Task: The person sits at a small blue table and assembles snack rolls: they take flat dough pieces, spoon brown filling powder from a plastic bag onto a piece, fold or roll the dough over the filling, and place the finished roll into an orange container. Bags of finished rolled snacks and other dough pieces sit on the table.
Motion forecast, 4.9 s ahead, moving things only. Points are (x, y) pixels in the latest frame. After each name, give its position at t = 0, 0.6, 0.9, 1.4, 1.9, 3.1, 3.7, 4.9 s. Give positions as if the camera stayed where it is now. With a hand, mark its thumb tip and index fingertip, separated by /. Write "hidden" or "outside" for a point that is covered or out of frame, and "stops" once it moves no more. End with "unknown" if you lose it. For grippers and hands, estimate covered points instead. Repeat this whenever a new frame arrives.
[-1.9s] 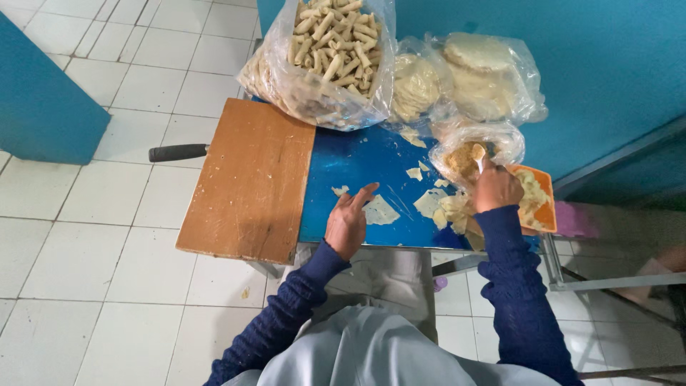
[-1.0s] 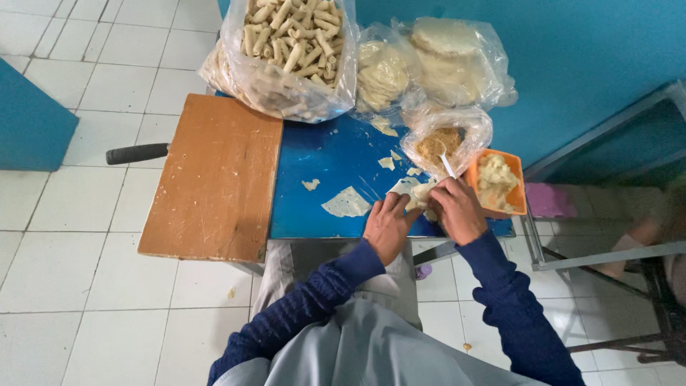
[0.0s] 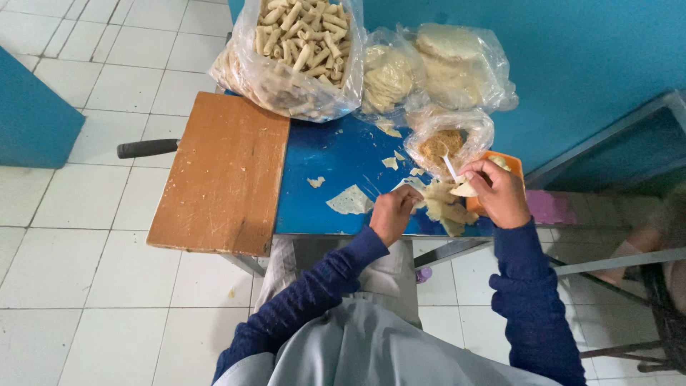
white plastic spoon: (450, 167) (450, 167) (450, 167) (450, 167) (449, 160) (372, 203) hidden (447, 153)
small yellowish dough scrap: (464, 190) (358, 212) (353, 210) (359, 206) (359, 206) (354, 207) (359, 207) hidden
left hand: (414, 199)/(420, 197) (328, 200)/(327, 195) (346, 207)/(336, 192) (343, 207)/(333, 194) (339, 209)/(331, 203) (338, 206)/(336, 192) (346, 205)/(347, 191) (361, 229)/(366, 209)
right hand: (467, 173)/(463, 173) (356, 200)/(355, 198) (350, 198)/(349, 193) (416, 177)/(410, 173) (451, 171)/(454, 165) (392, 217)/(383, 205) (400, 223)/(383, 207) (379, 202)/(382, 203)

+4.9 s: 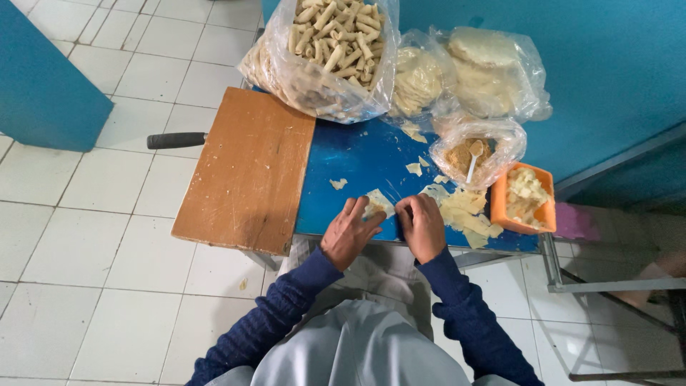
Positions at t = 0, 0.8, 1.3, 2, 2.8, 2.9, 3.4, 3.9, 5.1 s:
thin pale dough wrapper: (377, 205) (374, 205) (376, 200) (372, 202) (372, 201) (377, 200) (375, 191) (373, 188) (391, 226)
left hand: (378, 234)/(385, 213) (374, 228)/(371, 202) (371, 206)/(371, 202) (374, 214)/(375, 203) (371, 206)/(370, 197) (370, 203)/(370, 195) (367, 190)/(372, 188) (363, 198)/(364, 179) (388, 229)/(388, 219)
right hand: (399, 207)/(401, 208) (386, 218)/(383, 208) (384, 203)/(387, 199) (378, 208)/(379, 204) (379, 204)/(382, 198) (382, 205)/(385, 194) (390, 200)/(388, 191) (385, 192)/(383, 185) (499, 235)/(515, 217)

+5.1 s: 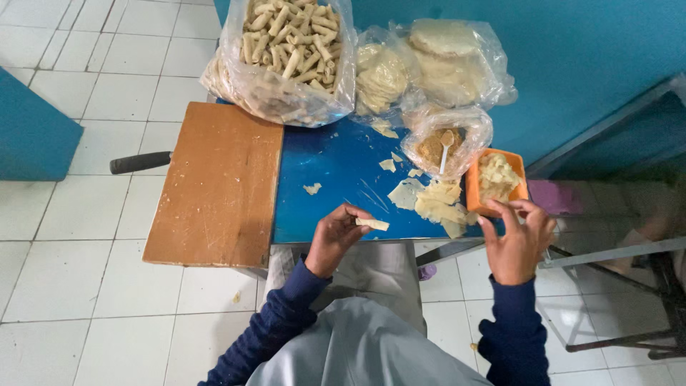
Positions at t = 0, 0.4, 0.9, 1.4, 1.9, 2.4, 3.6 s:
thin pale dough wrapper: (372, 224) (374, 227) (378, 228) (371, 229) (359, 216) hidden hidden
left hand: (369, 228)/(368, 218) (371, 231)/(370, 222) (376, 231)/(374, 221) (372, 234)/(371, 224) (357, 225)/(349, 203) (341, 212)/(337, 199) (338, 212)/(337, 201)
right hand: (479, 221)/(492, 203) (482, 216)/(489, 207) (455, 217)/(456, 208) (383, 240)/(382, 229) (372, 215)/(374, 187) (422, 110)/(419, 95) (472, 208)/(480, 199)

